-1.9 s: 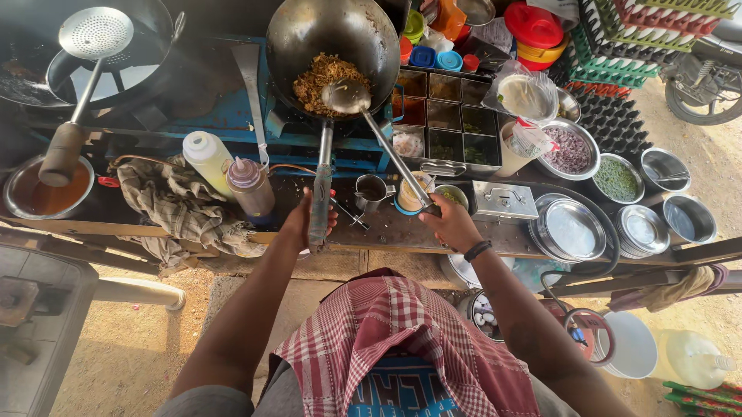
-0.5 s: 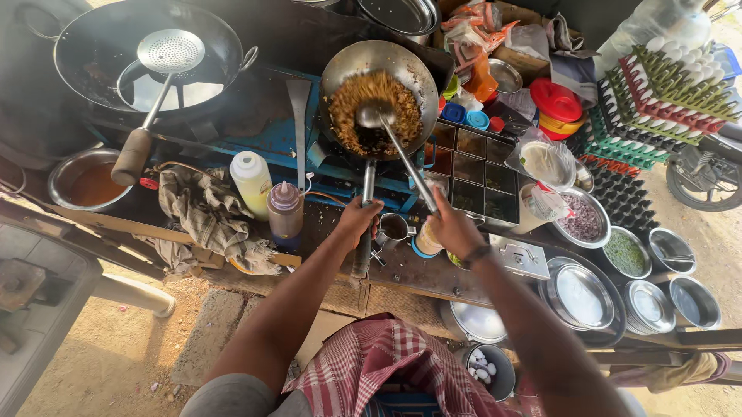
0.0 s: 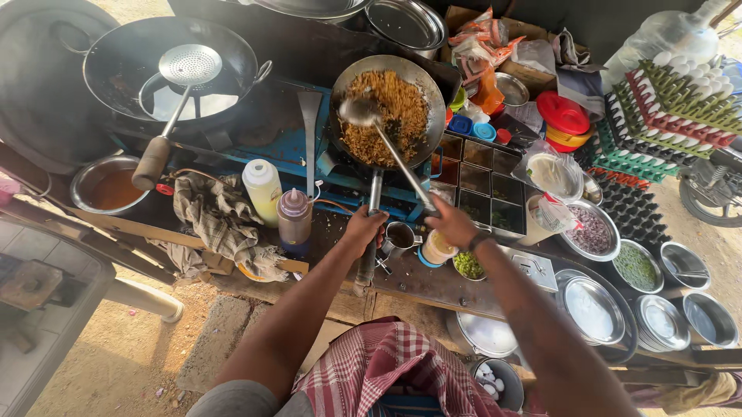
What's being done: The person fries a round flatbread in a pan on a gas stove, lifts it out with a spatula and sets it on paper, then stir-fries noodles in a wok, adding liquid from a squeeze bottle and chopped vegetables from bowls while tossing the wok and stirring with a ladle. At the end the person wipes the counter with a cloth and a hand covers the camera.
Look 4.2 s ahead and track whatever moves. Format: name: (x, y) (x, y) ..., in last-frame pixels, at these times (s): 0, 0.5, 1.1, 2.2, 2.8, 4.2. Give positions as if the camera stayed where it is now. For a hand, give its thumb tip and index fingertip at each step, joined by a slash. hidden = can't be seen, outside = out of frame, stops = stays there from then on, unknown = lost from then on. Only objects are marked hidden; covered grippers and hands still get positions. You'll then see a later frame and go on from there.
long steel ladle with wooden grip: (397, 158) (408, 158) (404, 185) (403, 161) (411, 186) (405, 167)
right hand: (423, 212)/(428, 178) (425, 234)/(437, 203) (436, 242)/(436, 205) (436, 212)/(437, 178) (414, 238)/(430, 205) (432, 223)/(434, 194)

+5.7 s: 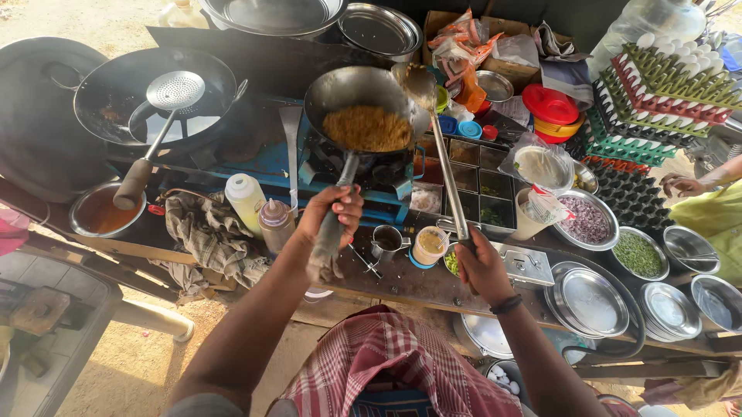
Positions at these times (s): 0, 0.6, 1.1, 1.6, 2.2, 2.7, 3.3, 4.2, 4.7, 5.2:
steel wok with long handle: (364, 114) (359, 110) (345, 101) (346, 101) (361, 126) (360, 118) stops
long steel ladle with wooden grip: (444, 160) (443, 170) (444, 195) (439, 207) (433, 185) (390, 165) (392, 166) (408, 155) (368, 131) (230, 131)
left hand: (353, 202)/(362, 201) (344, 185)/(350, 185) (343, 196)/(346, 190) (344, 202)/(344, 197) (362, 224)/(361, 224) stops
right hand: (461, 253)/(460, 232) (461, 259)/(462, 235) (466, 280)/(469, 255) (461, 287)/(463, 268) (457, 257)/(463, 214) (399, 221)/(406, 194) (405, 228)/(419, 195) (432, 224)/(435, 200) (393, 205)/(391, 186) (258, 149)/(261, 152)

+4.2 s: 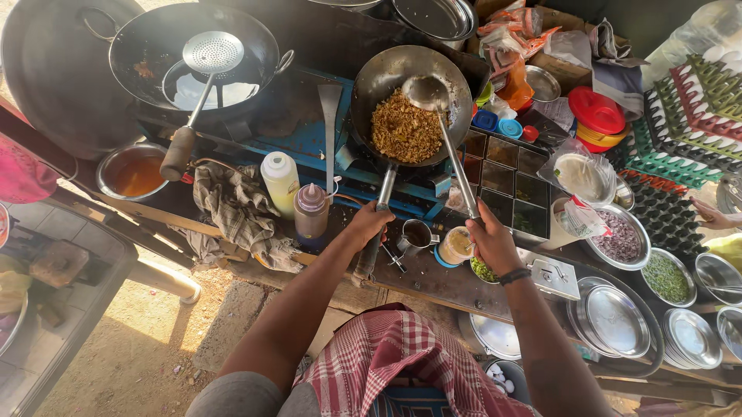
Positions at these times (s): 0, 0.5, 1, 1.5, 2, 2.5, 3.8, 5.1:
long steel ladle with wooden grip: (452, 151) (419, 123) (277, 107) (307, 93) (477, 119) (491, 126) (458, 166) (446, 175)
left hand: (394, 215)/(390, 212) (397, 214)/(392, 210) (398, 212)/(393, 211) (397, 211)/(392, 209) (400, 213)/(394, 204) (402, 213)/(397, 208) (403, 215)/(396, 212) (298, 198)/(285, 188)
right hand: (468, 226)/(473, 201) (436, 204)/(433, 182) (303, 129)/(306, 133) (347, 114)/(339, 121) (511, 169)/(498, 157) (514, 198)/(506, 174) (482, 229)/(486, 189) (467, 240)/(470, 213)

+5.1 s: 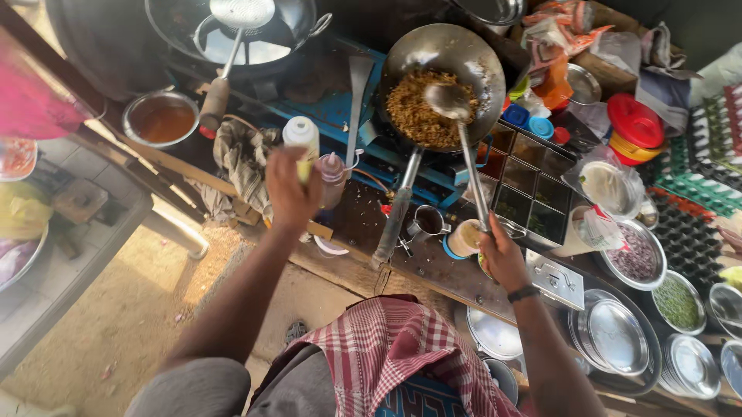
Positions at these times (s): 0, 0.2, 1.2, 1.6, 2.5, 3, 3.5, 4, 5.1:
long steel ladle with wooden grip: (470, 164) (476, 173) (479, 175) (481, 178) (496, 115) (487, 134) (490, 151) (497, 161) (478, 162)
pale yellow squeeze bottle with white cap: (301, 147) (301, 147) (366, 79) (375, 85) (300, 149) stops
dark sauce squeeze bottle: (329, 185) (329, 185) (329, 185) (329, 185) (329, 185) (329, 185) (387, 123) (331, 103) (326, 169)
left hand: (318, 163)/(307, 152) (313, 149)/(269, 116) (395, 107)/(431, 50) (404, 107)/(425, 39) (322, 146)/(290, 98) (314, 190)/(282, 156) (363, 144)/(376, 104) (349, 108)/(370, 79) (360, 161)/(362, 145)
right hand: (480, 233)/(487, 206) (477, 241)/(482, 218) (496, 244)/(478, 225) (504, 241)/(481, 221) (494, 215)/(502, 174) (484, 232)/(496, 196) (489, 240)/(499, 204) (495, 244)/(507, 209) (494, 236)/(502, 200)

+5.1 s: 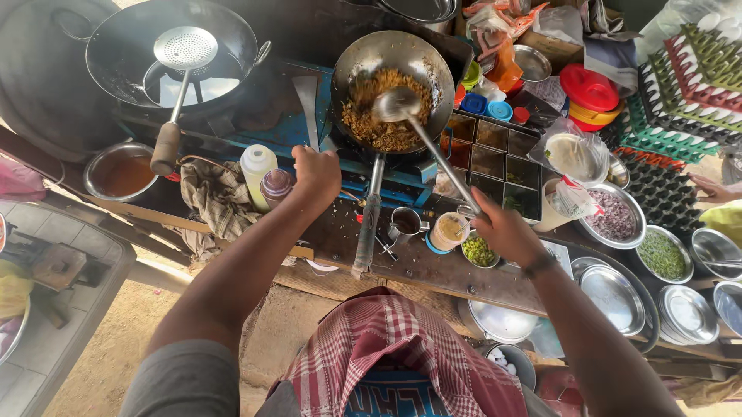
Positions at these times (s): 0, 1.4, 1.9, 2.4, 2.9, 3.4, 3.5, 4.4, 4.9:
long steel ladle with wooden grip: (438, 156) (405, 180) (455, 171) (415, 156) (453, 181) (412, 143) (400, 145) (412, 149) (445, 156)
flat metal spatula: (311, 122) (263, 76) (263, 100) stops
left hand: (327, 176)/(325, 160) (255, 103)/(238, 91) (356, 161)/(346, 145) (384, 198)/(376, 171) (389, 202)/(382, 195) (393, 192)/(391, 190) (385, 186)/(395, 190) (391, 199)/(389, 194) (391, 197)/(385, 192)
right hand: (468, 225)/(469, 188) (413, 232)/(430, 201) (475, 247)/(484, 202) (417, 221)/(433, 193) (477, 255)/(482, 208) (411, 212)/(425, 183) (430, 216)/(432, 184) (449, 192)/(433, 187) (458, 185)/(448, 182)

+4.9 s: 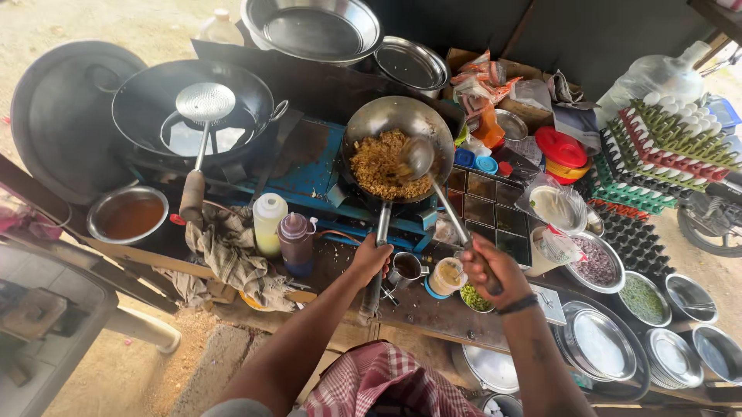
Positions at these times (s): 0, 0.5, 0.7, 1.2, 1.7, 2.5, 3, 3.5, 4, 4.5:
steel wok with long handle: (398, 149) (398, 150) (399, 150) (398, 149) (398, 149) (377, 161) (377, 161) (377, 161) (377, 161) (388, 149)
long steel ladle with wooden grip: (446, 206) (405, 182) (451, 201) (406, 228) (461, 212) (417, 217) stops
small steel fork: hidden hidden hidden hidden hidden (636, 319) (656, 324) (659, 329) (664, 258) (468, 170)
left hand: (394, 243)/(388, 239) (397, 244)/(392, 242) (398, 245)/(392, 243) (398, 243)/(391, 242) (392, 245)/(386, 243) (456, 300)/(476, 294) (532, 327)/(553, 320) (525, 320)/(543, 314) (445, 263)/(452, 253) (391, 253)/(385, 251)
right hand: (460, 233)/(450, 231) (435, 241)/(436, 208) (488, 274)/(483, 231) (414, 274)/(429, 248) (482, 272)/(481, 253) (630, 319)/(633, 310) (669, 326)/(671, 326) (677, 334)/(676, 333) (684, 270)/(685, 268) (487, 174)/(487, 169)

